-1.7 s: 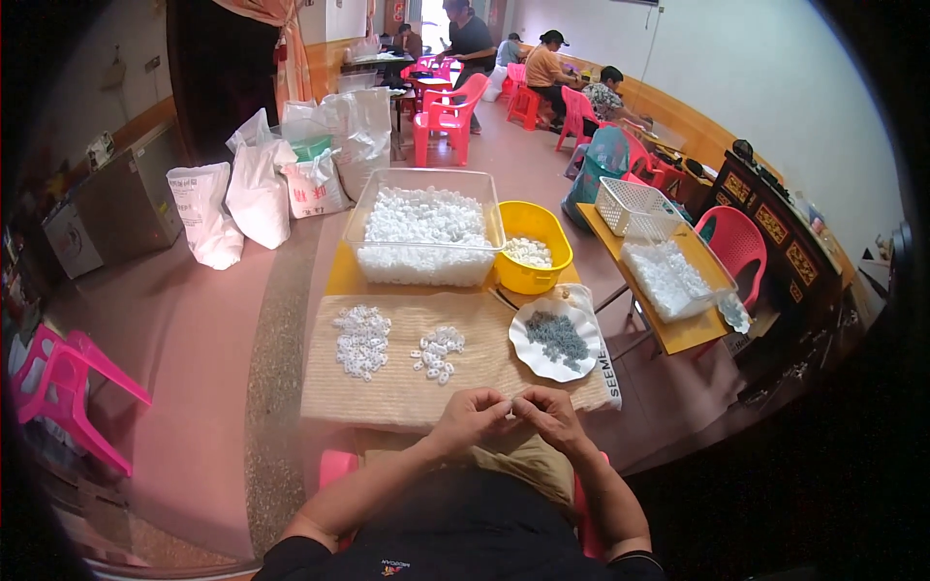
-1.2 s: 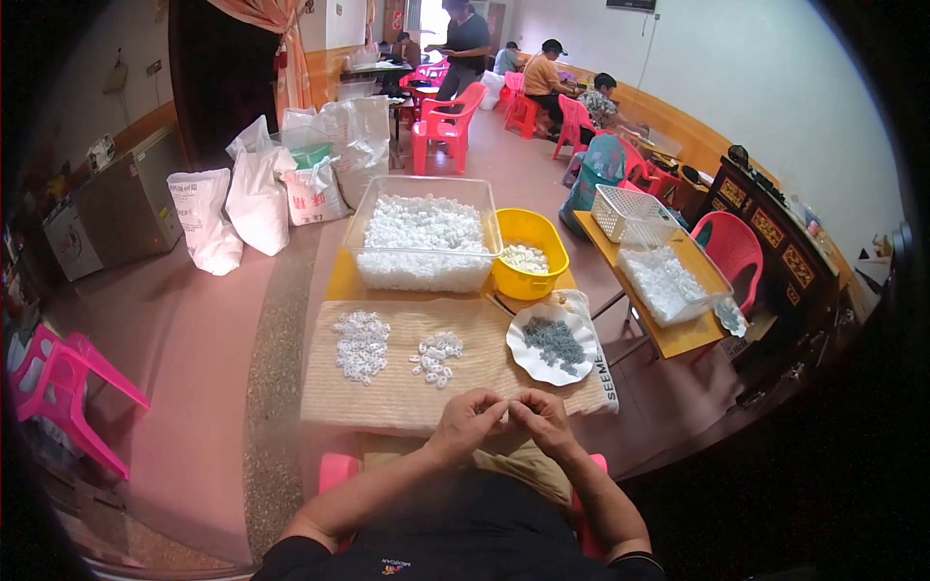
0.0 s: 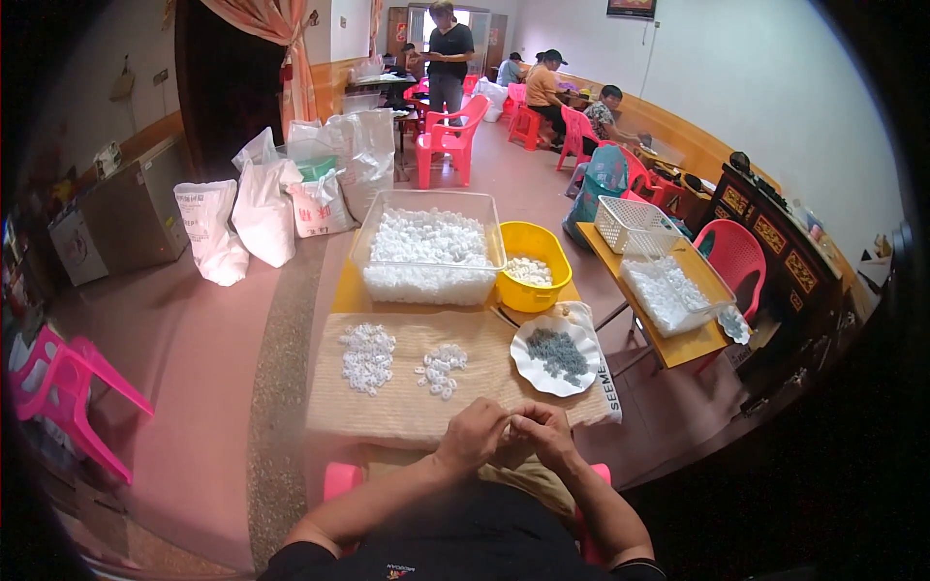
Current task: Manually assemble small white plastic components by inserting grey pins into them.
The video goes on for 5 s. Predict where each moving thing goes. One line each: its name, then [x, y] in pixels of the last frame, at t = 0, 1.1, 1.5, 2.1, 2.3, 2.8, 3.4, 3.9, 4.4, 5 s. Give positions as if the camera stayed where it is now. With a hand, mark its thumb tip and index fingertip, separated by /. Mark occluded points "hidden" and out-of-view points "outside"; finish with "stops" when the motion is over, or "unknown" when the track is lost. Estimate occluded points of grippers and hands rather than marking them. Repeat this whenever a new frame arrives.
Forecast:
white plastic base piece: hidden hidden hidden hidden [524, 395] [511, 409] [505, 415] [503, 417] [501, 419] [502, 425]
left hand: [505, 419]/[504, 415] [505, 414]/[505, 418] [512, 377]/[506, 378] [532, 363]/[533, 355] [520, 394]/[524, 388] [507, 410]/[509, 404] [501, 416]/[503, 411] [497, 417]/[500, 414] [497, 415]/[500, 414] [498, 423]/[499, 420]
right hand: [516, 418]/[510, 417] [520, 418]/[514, 419] [525, 410]/[519, 406] [543, 398]/[538, 396] [541, 397]/[535, 394] [519, 412]/[516, 408] [514, 417]/[511, 415] [513, 419]/[511, 418] [511, 422]/[509, 420] [508, 426]/[509, 427]

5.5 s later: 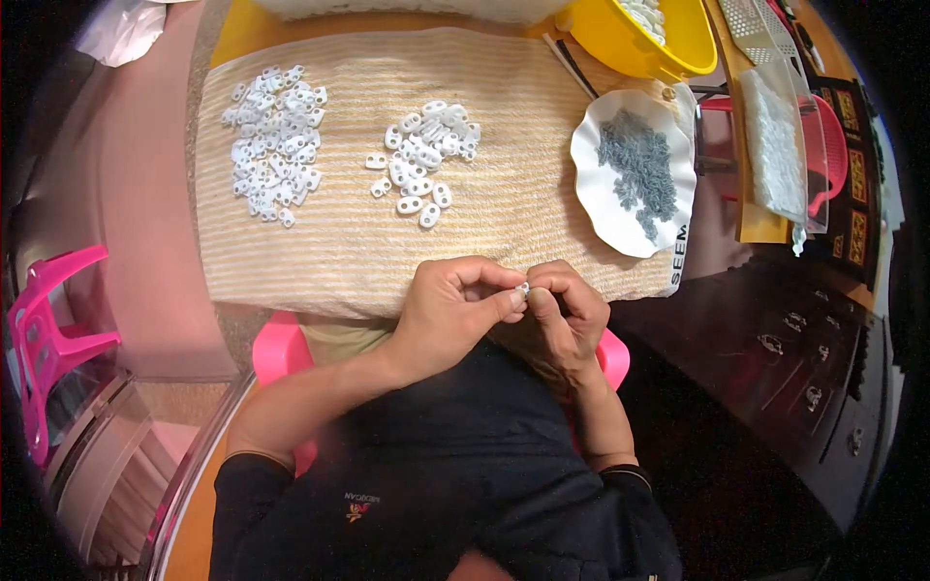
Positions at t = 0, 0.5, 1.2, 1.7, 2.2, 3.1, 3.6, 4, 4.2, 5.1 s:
white plastic base piece: [523, 289] [524, 281] [522, 284] [525, 283] [420, 239] [411, 224] [423, 229] [425, 236] [428, 236] [445, 247]
white oval two-hole plastic cap: hidden hidden hidden hidden hidden [469, 199] [481, 213] [481, 216] [482, 218] [483, 224]
left hand: [517, 296]/[522, 284] [517, 286]/[520, 271] [519, 289]/[523, 274] [519, 291]/[524, 276] [419, 252]/[419, 230] [400, 237]/[400, 216] [416, 245]/[416, 224] [420, 248]/[420, 226] [422, 249]/[422, 226] [438, 255]/[441, 240]
right hand: [530, 289]/[531, 289] [543, 289]/[534, 280] [540, 288]/[530, 288] [541, 287]/[528, 278] [496, 234]/[489, 216] [477, 208]/[469, 190] [484, 229]/[478, 205] [513, 226]/[493, 210] [512, 224]/[492, 206] [484, 242]/[478, 207]

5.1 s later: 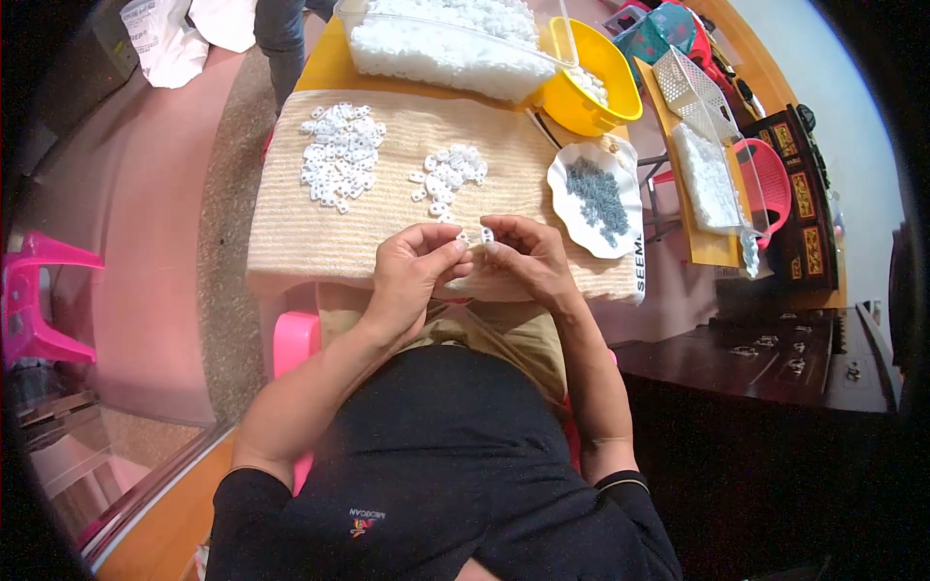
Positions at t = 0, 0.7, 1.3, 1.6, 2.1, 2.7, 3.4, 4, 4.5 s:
white plastic base piece: [464, 238] [468, 243] [469, 245] [469, 246] [471, 246] [472, 250] [480, 253] [486, 258] [484, 266]
white oval two-hole plastic cap: [487, 235] [486, 239] [487, 240] [488, 241] [486, 243] [483, 248] [487, 252] [492, 259] [489, 265]
left hand: [459, 242]/[460, 234] [463, 245]/[465, 239] [463, 246]/[465, 239] [464, 248]/[466, 240] [468, 248]/[470, 242] [470, 251]/[473, 243] [473, 257]/[474, 249] [479, 262]/[476, 260] [481, 269]/[478, 269]
right hand: [488, 247]/[483, 224] [489, 251]/[482, 229] [491, 251]/[482, 231] [491, 252]/[484, 230] [489, 254]/[481, 234] [487, 257]/[479, 236] [493, 263]/[482, 241] [494, 271]/[483, 248] [489, 279]/[480, 259]

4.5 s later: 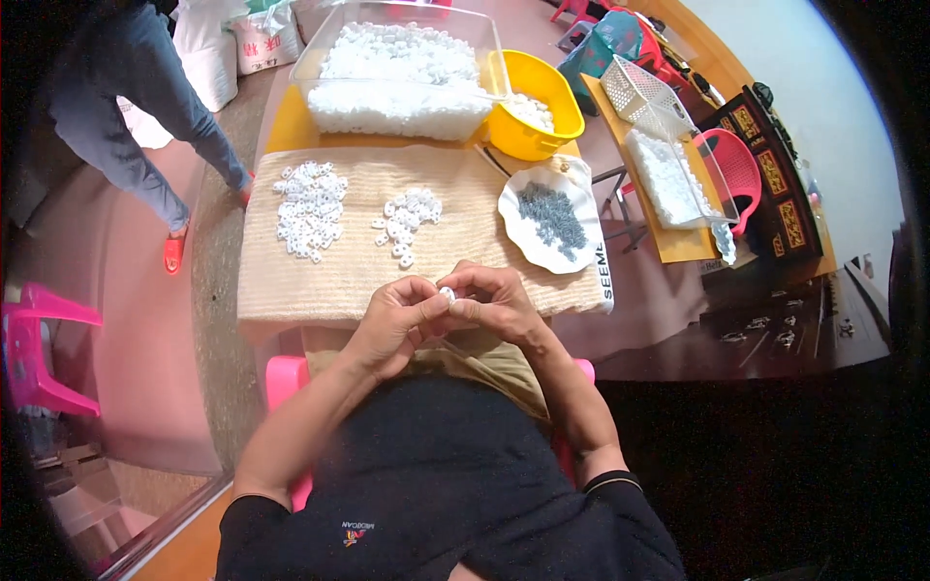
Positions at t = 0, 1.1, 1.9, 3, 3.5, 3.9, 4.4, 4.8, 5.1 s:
white plastic base piece: [445, 295] [448, 296] [474, 274] hidden hidden hidden hidden hidden hidden
white oval two-hole plastic cap: [449, 293] [450, 294] [476, 273] hidden hidden hidden hidden hidden hidden
right hand: [451, 306]/[440, 290] [452, 305]/[441, 290] [475, 282]/[472, 270] [571, 170]/[577, 158] [516, 168]/[516, 160] [433, 258]/[426, 244] [417, 268]/[420, 257] stops

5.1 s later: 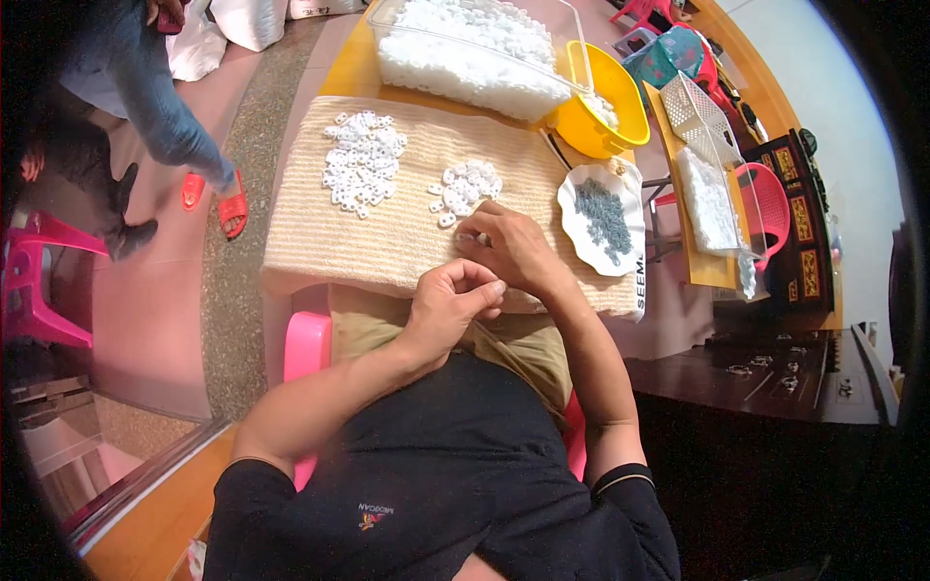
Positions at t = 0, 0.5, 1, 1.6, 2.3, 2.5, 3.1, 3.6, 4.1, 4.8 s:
white plastic base piece: hidden hidden hidden hidden [482, 249] [481, 248] [481, 260] [489, 270] [493, 276] [493, 281]
left hand: [500, 285]/[497, 282] [481, 259]/[479, 258] [470, 255]/[467, 251] [469, 250]/[469, 249] [477, 256]/[477, 250] [481, 260]/[480, 249] [477, 264]/[478, 257] [481, 269]/[483, 260] [487, 277]/[488, 268] [486, 283]/[488, 272]
right hand: [468, 244]/[469, 232] [482, 241]/[482, 232] [451, 214]/[446, 206] [461, 209]/[465, 203] [489, 243]/[483, 248] [489, 241]/[483, 248] [489, 258]/[483, 258] [500, 270]/[494, 265] [608, 243]/[609, 231] [619, 263]/[622, 254]

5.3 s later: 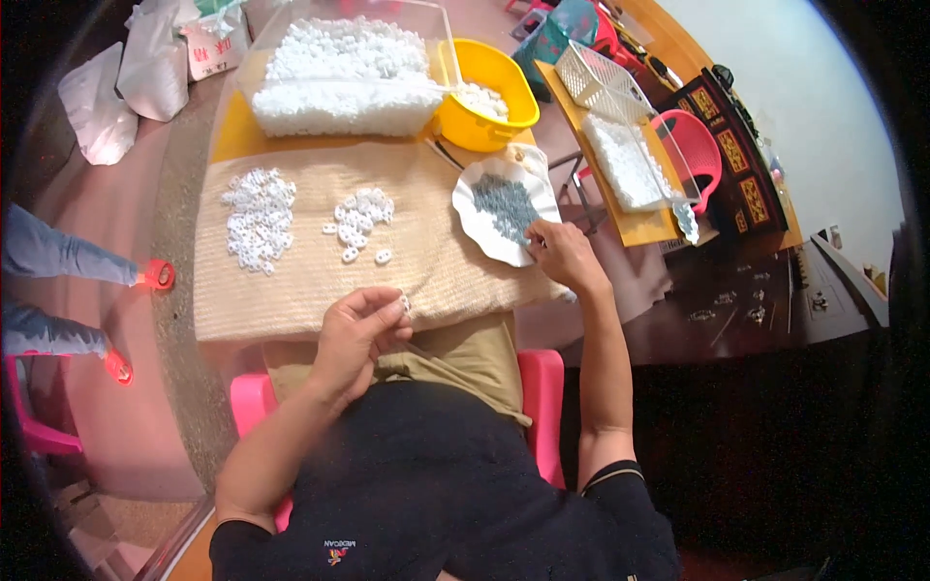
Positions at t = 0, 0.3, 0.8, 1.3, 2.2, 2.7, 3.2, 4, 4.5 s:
small grey pin: hidden hidden hidden hidden [527, 238] [514, 241] [427, 320] hidden hidden
left hand: [397, 305]/[398, 296] [397, 309]/[398, 301] [399, 307]/[401, 302] [402, 310]/[403, 303] [402, 311]/[402, 302] [409, 314]/[416, 307] [417, 317]/[428, 324] [416, 321]/[419, 326] [404, 307]/[410, 318]
right hand: [537, 242]/[536, 236] [536, 250]/[533, 245] [537, 251]/[535, 247] [539, 247]/[536, 245] [533, 249]/[533, 243] [519, 244]/[517, 244] [434, 322]/[435, 320] [428, 320]/[428, 326] [447, 296]/[448, 291]

